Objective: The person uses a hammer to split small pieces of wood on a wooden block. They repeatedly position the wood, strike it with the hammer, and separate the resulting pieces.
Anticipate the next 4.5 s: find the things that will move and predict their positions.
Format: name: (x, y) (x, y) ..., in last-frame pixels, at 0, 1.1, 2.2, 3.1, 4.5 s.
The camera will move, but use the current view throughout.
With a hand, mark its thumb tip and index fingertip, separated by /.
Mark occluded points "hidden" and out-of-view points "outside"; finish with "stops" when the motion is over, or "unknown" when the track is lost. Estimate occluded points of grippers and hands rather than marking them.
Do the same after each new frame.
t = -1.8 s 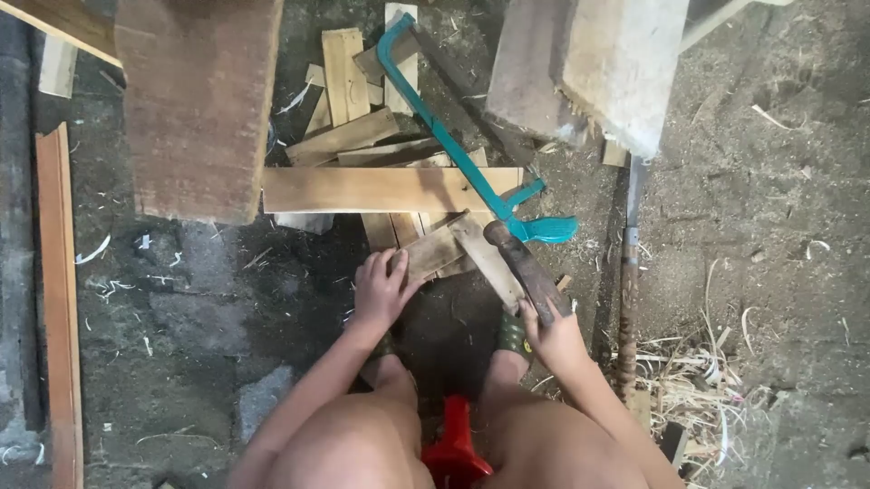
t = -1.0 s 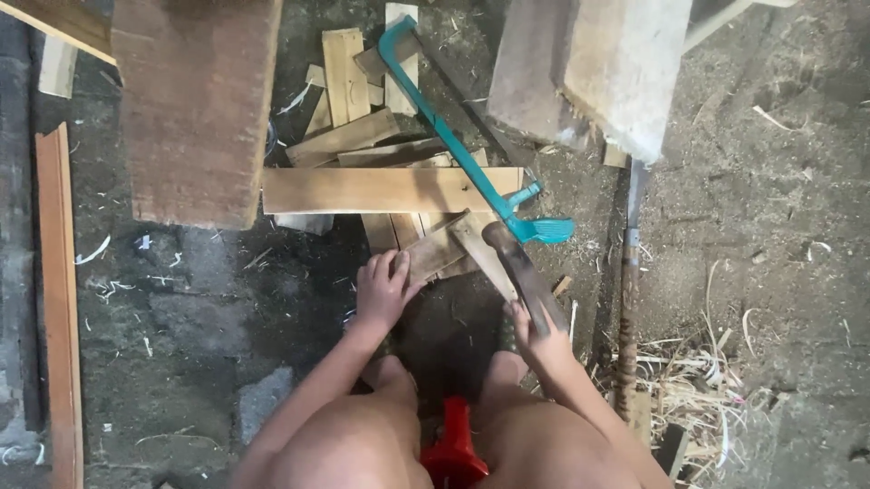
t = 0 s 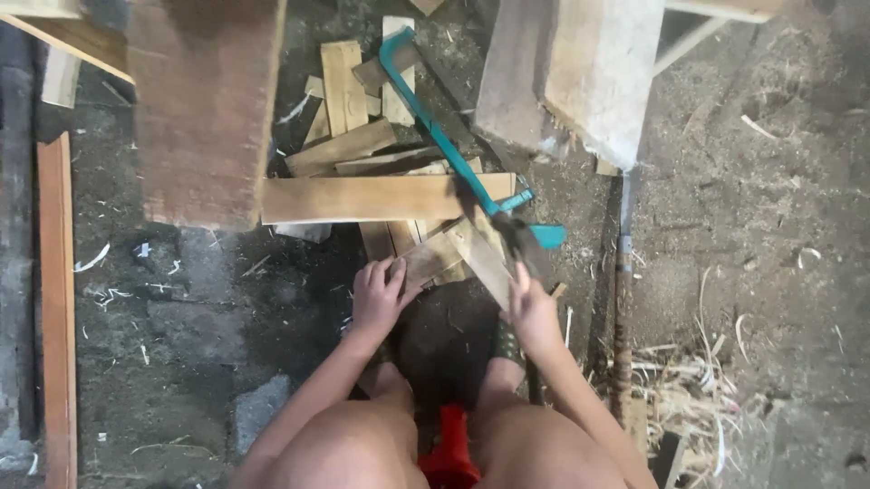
claw hammer: (521, 249) (543, 284) (548, 275) (433, 160) (438, 161)
L-shaped joined wood piece: (457, 249) (432, 238) (406, 170) (405, 172) (404, 162)
left hand: (420, 285)/(405, 259) (406, 276)/(396, 243) (367, 204)/(363, 159) (386, 197)/(379, 168) (388, 196)/(382, 168)
right hand: (509, 285)/(514, 298) (510, 304)/(531, 299) (518, 303)/(532, 300) (441, 186)/(448, 198) (444, 185)/(452, 202)

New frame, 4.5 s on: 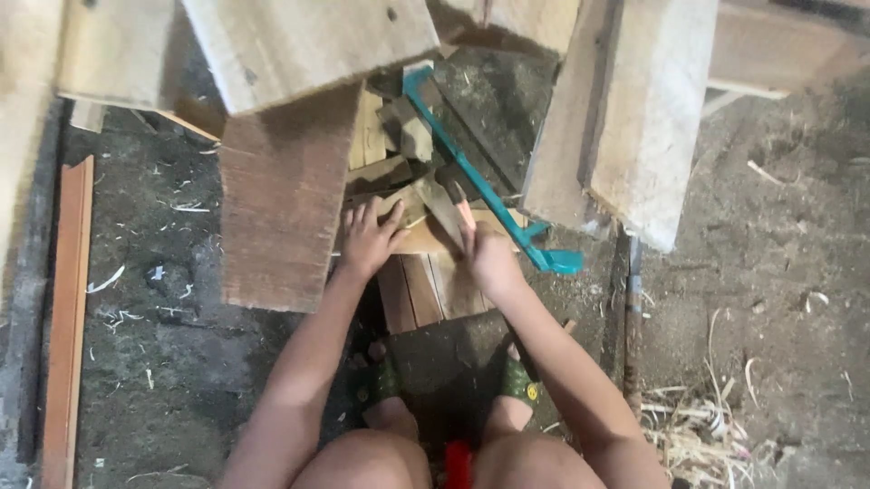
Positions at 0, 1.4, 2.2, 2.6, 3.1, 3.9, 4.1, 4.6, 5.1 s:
claw hammer: (461, 204) (488, 204) (523, 280) (510, 307) (492, 328) (491, 312) (507, 304) (486, 322) (508, 309)
L-shaped joined wood piece: (424, 200) (430, 202) (458, 292) (464, 303) stops
left hand: (407, 232)/(402, 205) (405, 235)/(401, 207) (428, 311)/(429, 282) (436, 324)/(434, 297) (436, 322)/(435, 296) (436, 321)/(437, 297) (435, 322)/(438, 298) (435, 322)/(438, 298) (435, 327)/(428, 293)
right hand: (466, 228)/(471, 243) (486, 234)/(483, 252) (520, 312)/(512, 329) (513, 333)/(515, 349) (507, 356)/(511, 365) (503, 342)/(511, 348) (512, 339)/(518, 346) (500, 354)/(509, 356) (521, 341)/(517, 350)

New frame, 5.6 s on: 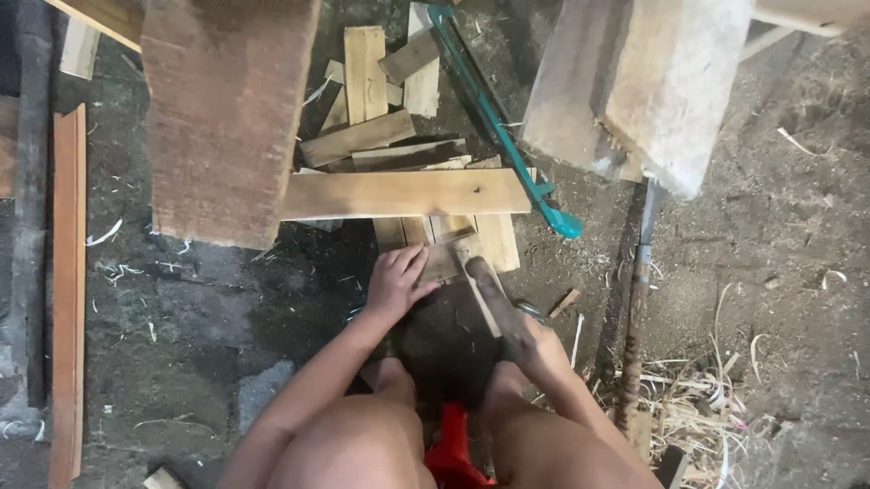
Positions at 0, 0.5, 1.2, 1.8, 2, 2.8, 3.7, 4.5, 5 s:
claw hammer: (499, 300) (504, 294) (506, 273) (514, 290) (504, 272) (484, 285) (494, 275) (488, 279) (497, 271)
right hand: (510, 340)/(512, 324) (512, 314)/(510, 322) (513, 314)/(517, 328) (517, 325)/(517, 320) (510, 305)/(512, 307) (503, 314)/(511, 318) (505, 306)/(510, 317) (500, 310)/(505, 322) (499, 302)/(502, 314)

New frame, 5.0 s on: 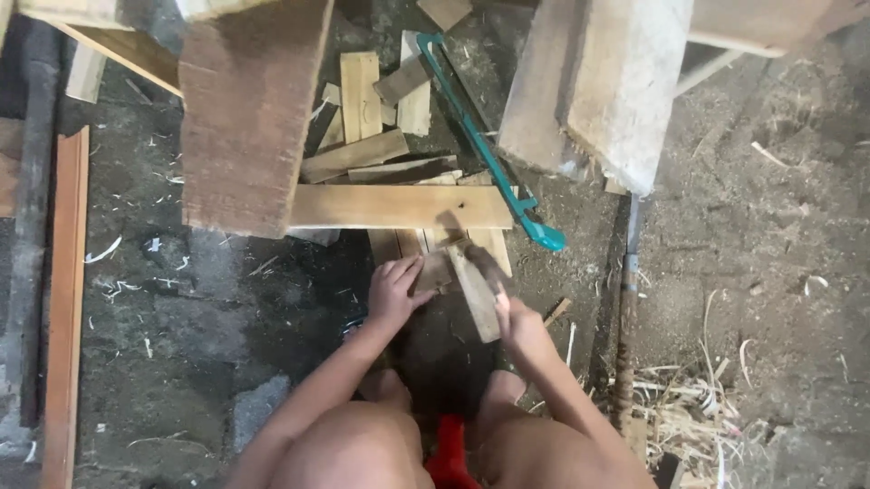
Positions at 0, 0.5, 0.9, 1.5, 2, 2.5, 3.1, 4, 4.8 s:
claw hammer: (493, 278) (510, 272) (502, 294) (489, 296) (487, 297) (493, 294) (476, 316) (481, 299) (498, 290)
right hand: (496, 308)/(500, 320) (512, 311)/(517, 327) (484, 337)/(510, 320) (486, 339)/(503, 315) (492, 338)/(504, 319) (505, 327)/(516, 324) (487, 332)/(505, 325) (490, 314)/(507, 313) (500, 317)/(505, 318)

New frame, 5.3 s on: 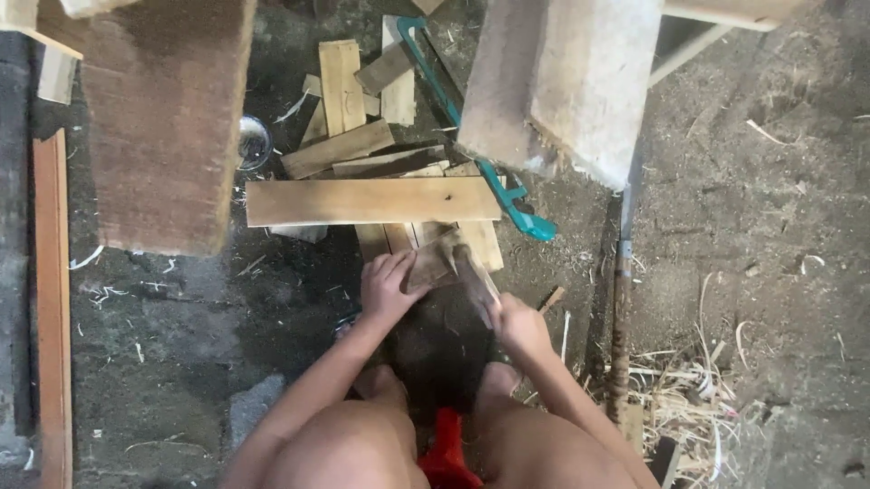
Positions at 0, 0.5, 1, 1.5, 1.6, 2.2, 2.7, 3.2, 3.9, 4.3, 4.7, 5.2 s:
claw hammer: (477, 284) (477, 281) (507, 294) (530, 286) (526, 285) (535, 276) (523, 279) (490, 284) (489, 279) (461, 269) (470, 275) (462, 278)
L-shaped joined wood piece: (443, 259) (441, 259) (441, 260) (414, 248) (413, 243) (414, 204) (444, 251) (440, 262) (435, 240) (428, 238) stops
left hand: (428, 286)/(415, 254) (430, 284)/(415, 252) (419, 286)/(404, 256) (399, 274)/(396, 266) (396, 270)/(396, 262) (396, 238)/(382, 213) (418, 277)/(416, 252) (423, 287)/(419, 263) (417, 262)/(409, 232) (419, 261)/(407, 232) (418, 263)/(407, 233) (421, 261)/(399, 226)
right hand: (491, 305)/(501, 314) (492, 314)/(499, 309) (510, 323)/(512, 320) (523, 312)/(527, 305) (520, 314)/(521, 310) (526, 306)/(526, 305) (515, 306)/(523, 314) (503, 316)/(512, 325) (498, 309)/(501, 307) (474, 301)/(481, 295) (473, 306)/(488, 294) (477, 302)/(489, 296)

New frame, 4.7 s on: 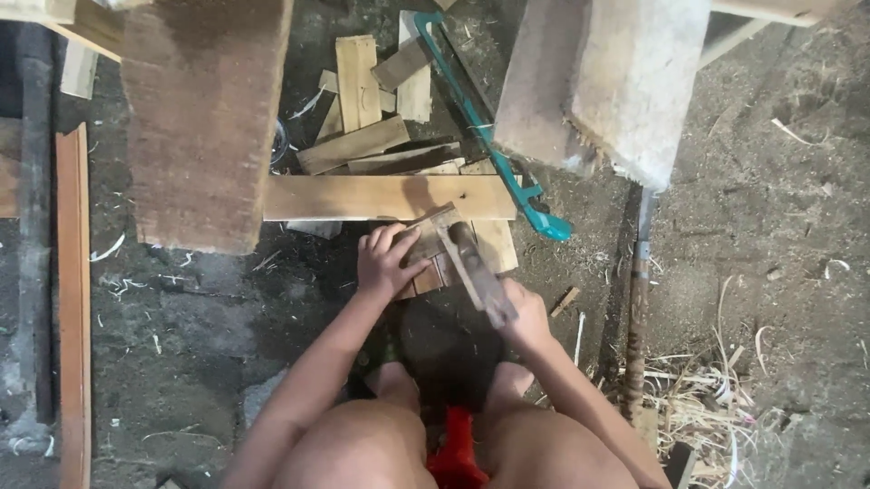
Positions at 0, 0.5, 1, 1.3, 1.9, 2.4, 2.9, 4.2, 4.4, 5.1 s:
claw hammer: (483, 276) (473, 279) (464, 274) (463, 282) (478, 263) (531, 267) (536, 265) (503, 267) (498, 264) (472, 276)
right hand: (485, 307)/(500, 295) (488, 303)/(501, 297) (482, 294)/(492, 291) (478, 300)/(494, 299) (494, 293)/(502, 285) (526, 299)/(528, 299) (532, 296)/(532, 288) (517, 305)/(520, 296) (511, 299)/(518, 295) (486, 289)/(501, 282)

